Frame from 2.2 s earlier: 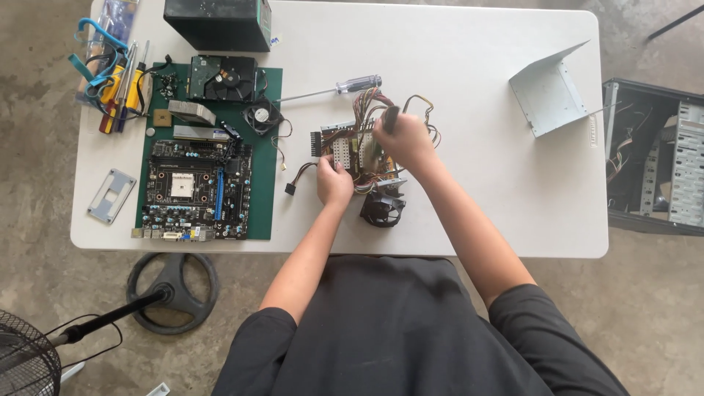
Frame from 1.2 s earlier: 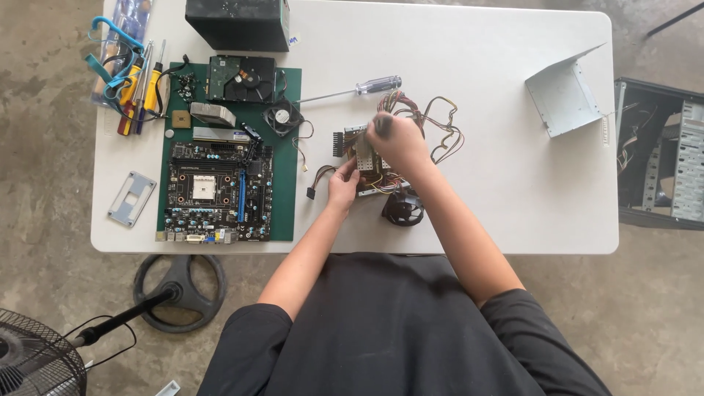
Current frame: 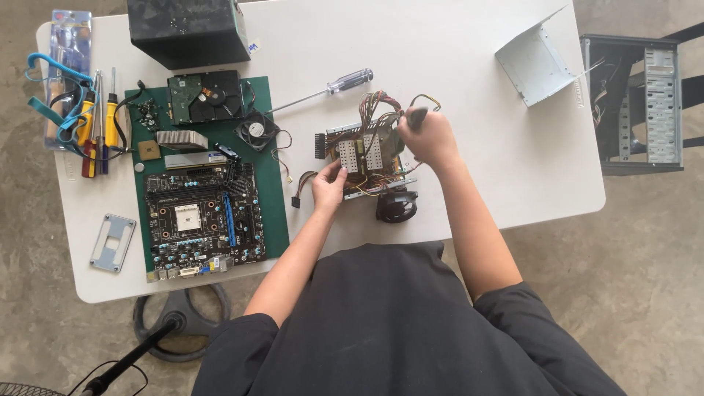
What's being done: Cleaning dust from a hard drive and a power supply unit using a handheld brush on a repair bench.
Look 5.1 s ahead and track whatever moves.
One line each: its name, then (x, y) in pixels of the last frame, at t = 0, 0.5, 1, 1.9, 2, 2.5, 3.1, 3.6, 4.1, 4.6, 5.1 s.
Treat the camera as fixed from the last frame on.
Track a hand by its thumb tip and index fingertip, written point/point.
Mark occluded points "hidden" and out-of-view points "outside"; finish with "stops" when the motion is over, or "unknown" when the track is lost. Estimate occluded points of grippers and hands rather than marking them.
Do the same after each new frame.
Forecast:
green-handled paintbrush: (407, 125) (396, 126) (400, 138) (470, 151) (466, 159) (422, 159) (427, 143) (404, 147) (393, 147) (384, 146) (378, 148)
right hand: (400, 127)/(400, 127) (386, 126)/(388, 126) (398, 144)/(394, 136) (469, 150)/(465, 146) (466, 155)/(462, 150) (418, 159)/(419, 161) (425, 142)/(425, 142) (401, 140)/(400, 140) (384, 144)/(387, 145) (377, 145)/(378, 142) (369, 146)/(373, 146)

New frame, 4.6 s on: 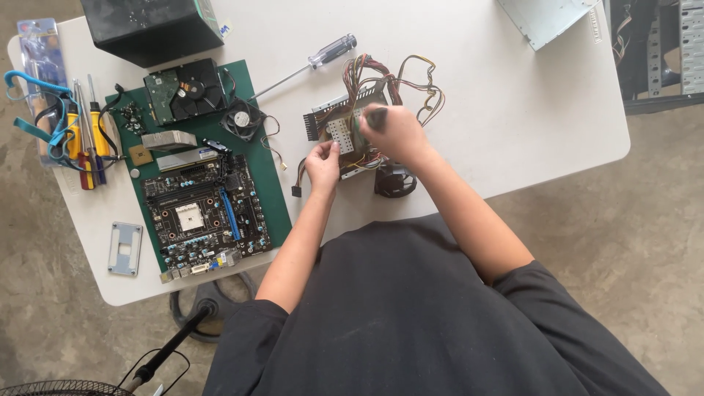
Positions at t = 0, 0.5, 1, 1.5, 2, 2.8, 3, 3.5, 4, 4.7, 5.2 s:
green-handled paintbrush: (370, 122) (364, 125) (363, 126) (361, 116) (474, 113) (483, 132) (484, 137) (488, 143) (499, 146) (501, 214) (458, 241)
power supply cable with black connectors: (299, 177) (299, 177) (299, 177) (299, 177) (299, 177) (299, 177) (299, 177) (299, 177) (308, 185) (389, 206) (357, 216)
left hand: (336, 141)/(336, 141) (337, 141)/(336, 140) (338, 140)/(336, 139) (339, 143)/(337, 141) (337, 149)/(336, 148) (334, 144)/(334, 144) (331, 150)/(331, 146) (305, 184)/(296, 174) (310, 174)/(304, 173) (403, 192)/(402, 187) (370, 203)/(369, 202)
right hand: (361, 122)/(363, 119) (353, 125)/(359, 123) (351, 121)/(357, 122) (346, 115)/(357, 116) (476, 100)/(469, 108) (492, 124)/(484, 126) (489, 128)/(483, 130) (491, 134)/(490, 140) (513, 142)/(501, 141) (494, 217)/(492, 212) (473, 249)/(463, 241)

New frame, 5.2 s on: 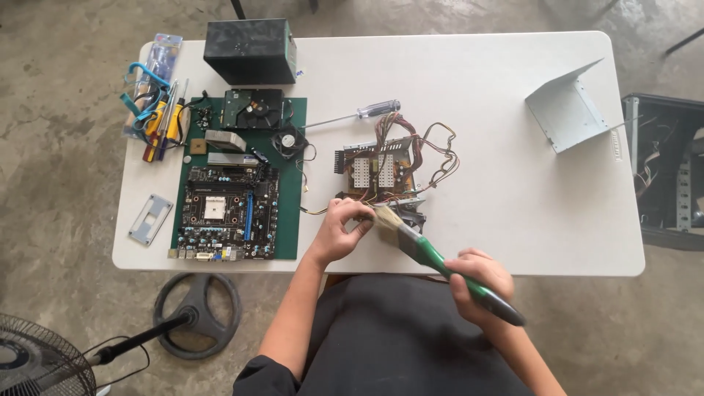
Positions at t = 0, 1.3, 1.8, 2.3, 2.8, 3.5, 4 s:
green-handled paintbrush: (442, 264) (420, 256) (410, 247) (366, 242) (374, 238) (390, 211) (353, 197)
power supply cable with black connectors: (357, 212) (337, 218) (344, 221) (295, 215) (305, 204) (297, 194) (281, 179)
left hand: (374, 222)/(374, 221) (351, 226)/(357, 221) (348, 229)/(351, 226) (309, 225)/(312, 219) (315, 208)/(318, 209) (308, 190)/(309, 192) (294, 172)/(294, 167)
right hand: (454, 274)/(447, 267) (432, 265)/(421, 260) (408, 239)/(412, 245) (379, 247)/(370, 243) (369, 240)/(368, 238) (384, 225)/(377, 219) (302, 228)/(315, 235)

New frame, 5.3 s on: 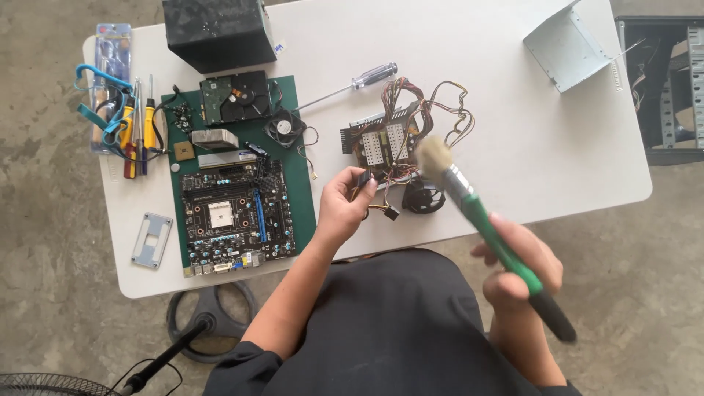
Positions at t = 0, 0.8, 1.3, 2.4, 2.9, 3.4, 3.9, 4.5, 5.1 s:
green-handled paintbrush: (491, 233) (428, 265) (467, 250) (417, 246) (428, 249) (426, 217) (422, 226) (404, 240) (424, 210)
power supply cable with black connectors: (366, 189) (344, 191) (357, 191) (315, 211) (316, 215) (318, 211) (314, 196) (288, 177) (292, 170)
left hand: (375, 183)/(375, 181) (355, 187)/(354, 190) (363, 186)/(365, 185) (325, 210)/(324, 213) (328, 215)/(327, 218) (320, 210)/(323, 215) (317, 195)/(319, 197) (294, 175)/(293, 174) (255, 153)/(259, 152)
right hand: (500, 282)/(496, 217) (438, 311)/(427, 267) (474, 284)/(459, 246) (436, 254)/(411, 241) (444, 250)/(413, 241) (425, 216)/(417, 216) (445, 255)/(417, 219) (429, 291)/(409, 244) (390, 205)/(380, 184)

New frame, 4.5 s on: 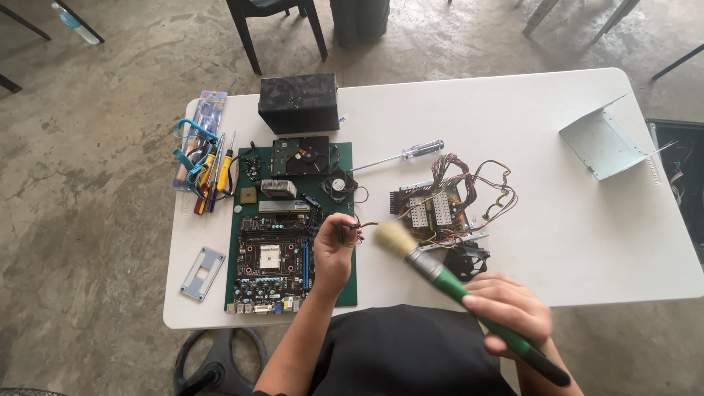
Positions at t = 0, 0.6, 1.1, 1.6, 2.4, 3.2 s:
green-handled paintbrush: (464, 295) (467, 277) (454, 261) (459, 259) (494, 284) (520, 288)
power supply cable with black connectors: (350, 229) (349, 224) (369, 246) (415, 242) (415, 238) (408, 239)
left hand: (355, 228)/(354, 227) (322, 205)/(325, 205) (358, 223)/(360, 218) (426, 241)/(431, 231) (424, 236)/(425, 234) (411, 241)/(422, 238)
right hand: (490, 347)/(467, 301) (432, 268)/(425, 247) (418, 247)/(414, 233) (443, 249)/(440, 238) (503, 291)/(497, 290) (569, 305)/(529, 292)

